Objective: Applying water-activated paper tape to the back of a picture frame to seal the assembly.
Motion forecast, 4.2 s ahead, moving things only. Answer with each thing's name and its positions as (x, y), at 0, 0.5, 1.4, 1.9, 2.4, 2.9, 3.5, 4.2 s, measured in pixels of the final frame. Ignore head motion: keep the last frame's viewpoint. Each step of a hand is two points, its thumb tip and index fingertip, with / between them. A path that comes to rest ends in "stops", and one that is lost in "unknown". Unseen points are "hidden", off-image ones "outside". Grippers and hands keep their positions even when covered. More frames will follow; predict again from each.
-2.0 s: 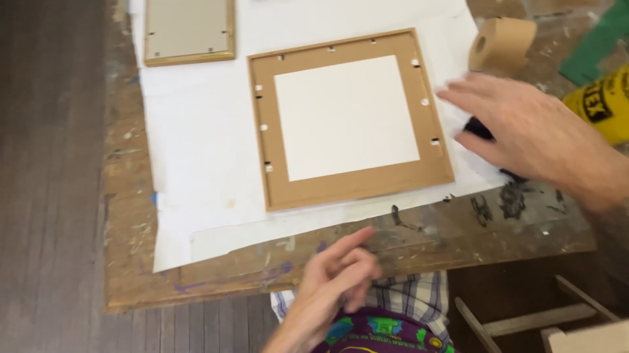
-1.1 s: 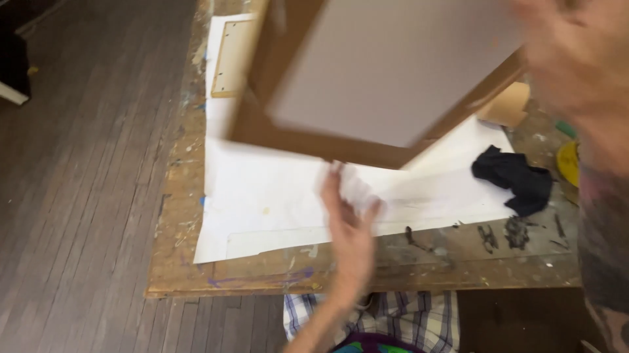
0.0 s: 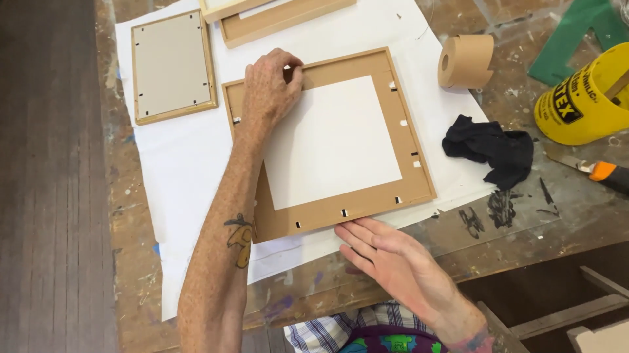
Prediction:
large wooden picture frame with white backing: (329, 143) (328, 149) (321, 153) stops
roll of brown paper tape: (465, 62) (465, 62) (482, 87) (349, 188) (316, 199) (319, 202) stops
left hand: (296, 69)/(301, 71) (296, 80)/(302, 80) (495, 94)/(490, 43) (314, 228)/(301, 176) (264, 236)/(256, 233) (261, 247)/(254, 236) (262, 248)/(253, 244) (252, 245)/(253, 249)
right hand: (375, 236)/(347, 216) (392, 256)/(354, 232) (493, 133)/(558, 48) (343, 219)/(342, 166) (304, 231)/(309, 189) (306, 234)/(310, 192) (309, 235)/(312, 191) (306, 238)/(308, 195)

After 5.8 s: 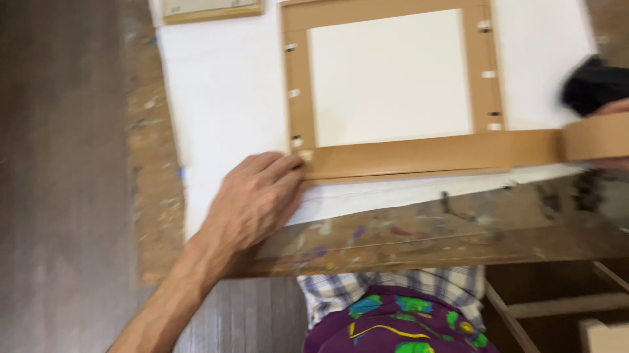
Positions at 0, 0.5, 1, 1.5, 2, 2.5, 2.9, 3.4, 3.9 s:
strip of brown paper tape: (413, 156) (412, 160) (407, 158) (377, 162) (392, 157) (351, 154) (362, 151) (357, 152) (357, 153)
left hand: (304, 185)/(304, 177) (301, 174)/(302, 172) (306, 166)/(298, 172) (299, 169)/(293, 168) (327, 160)/(309, 165) (429, 160)/(442, 155) (424, 162)/(446, 152) (429, 159)/(444, 152) (425, 164)/(445, 151)

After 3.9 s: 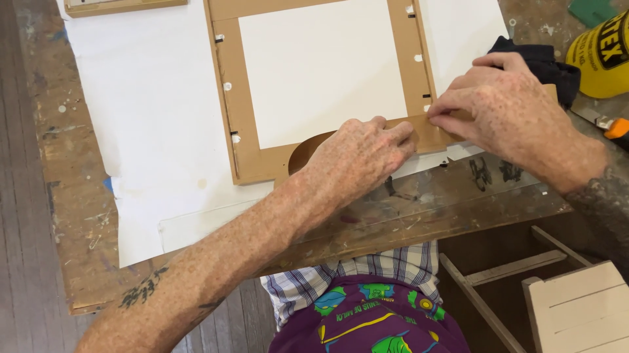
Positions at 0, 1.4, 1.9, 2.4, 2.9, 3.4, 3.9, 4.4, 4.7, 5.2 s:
roll of brown paper tape: (549, 94) (548, 120) (616, 115) stops
strip of brown paper tape: (314, 149) (488, 233) (505, 229) (519, 208) (523, 197) (516, 196) (516, 197) (512, 200) (518, 204) (518, 204)
left hand: (383, 154)/(400, 139) (503, 212)/(502, 162) (537, 188)/(537, 154) (530, 151)/(518, 137) (527, 136)/(522, 135) (532, 129)/(513, 119) (534, 144)/(512, 123) (523, 147)/(505, 125) (525, 150)/(512, 129) (514, 148)/(510, 136)
right hand: (434, 124)/(436, 114) (529, 110)/(516, 76) (528, 185)/(529, 159) (539, 139)/(539, 127) (548, 134)/(538, 126) (537, 146)/(534, 136) (544, 135)/(540, 129) (575, 129)/(549, 128) (540, 136)/(543, 126) (592, 140)/(583, 137)

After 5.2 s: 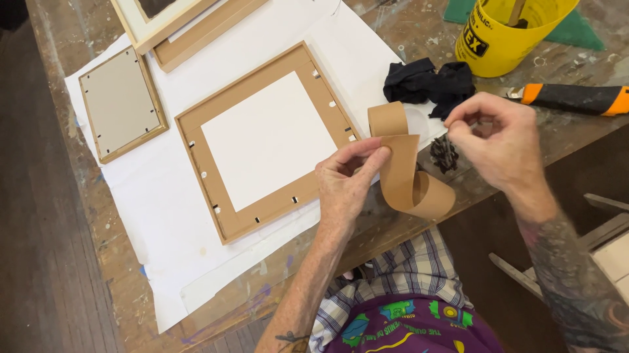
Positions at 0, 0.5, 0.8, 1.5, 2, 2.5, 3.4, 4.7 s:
strip of brown paper tape: (411, 194) (419, 202) (413, 193) (414, 198) (417, 202) (412, 197) (405, 174) (407, 180)
orange and black utility knife: (560, 97) (560, 97) (560, 97) (560, 97) (560, 97) (560, 97) (531, 135) (470, 123)
left hand: (386, 152)/(383, 144) (399, 150)/(398, 149) (362, 148)/(363, 146) (400, 162)/(402, 163) (395, 152)/(398, 158) (405, 167)/(407, 158) (386, 160)/(376, 139) (393, 151)/(390, 139)
right hand: (453, 124)/(445, 124) (410, 152)/(406, 145) (419, 151)/(417, 147) (419, 151)/(418, 151) (409, 155)/(409, 154) (414, 155)/(418, 152) (543, 149)/(529, 117) (478, 139)/(461, 111)

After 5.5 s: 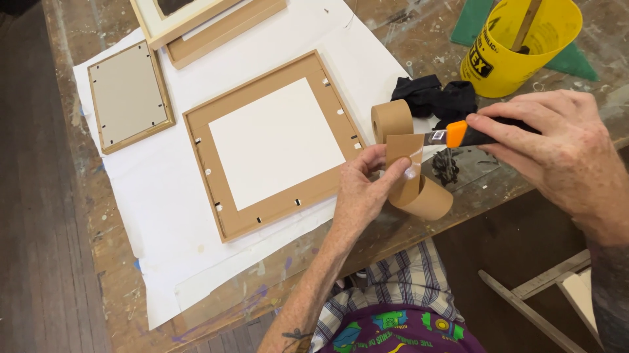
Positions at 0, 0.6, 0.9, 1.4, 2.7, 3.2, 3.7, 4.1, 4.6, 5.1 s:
strip of brown paper tape: (413, 188) (409, 192) (411, 195) (408, 151) (356, 300) (322, 274) (321, 289) (302, 307) (292, 264) (320, 219)
orange and black utility knife: (480, 132) (472, 136) (476, 136) (561, 130) (520, 138) stops
left hand: (406, 162)/(404, 148) (405, 164)/(404, 151) (408, 165)/(410, 154) (385, 113)/(392, 106) (355, 209)/(367, 204) (264, 192)/(263, 179) (321, 320)/(323, 302) (320, 220)/(328, 208) (234, 240)/(234, 232) (302, 225)/(307, 200)
right hand: (486, 144)/(471, 118) (477, 151)/(465, 121) (482, 148)/(468, 121) (556, 140)/(558, 112) (357, 245)/(352, 229) (446, 323)/(445, 307) (346, 209)/(342, 196) (336, 259)/(340, 240) (439, 240)/(438, 222) (399, 201)/(381, 191)

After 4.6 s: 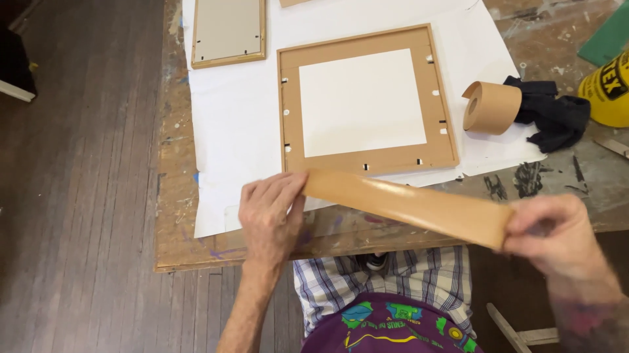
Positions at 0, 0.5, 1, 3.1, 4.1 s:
strip of brown paper tape: (405, 207) (422, 180) (437, 172) (437, 172) (394, 267)
foam brush with wooden handle: outside outside outside hidden (429, 190)
left hand: (302, 183)/(306, 175) (395, 183)/(415, 158) outside (392, 201)/(373, 168) (411, 266)/(417, 252)
right hand: (510, 247)/(516, 229) (471, 199)/(454, 184) outside unknown

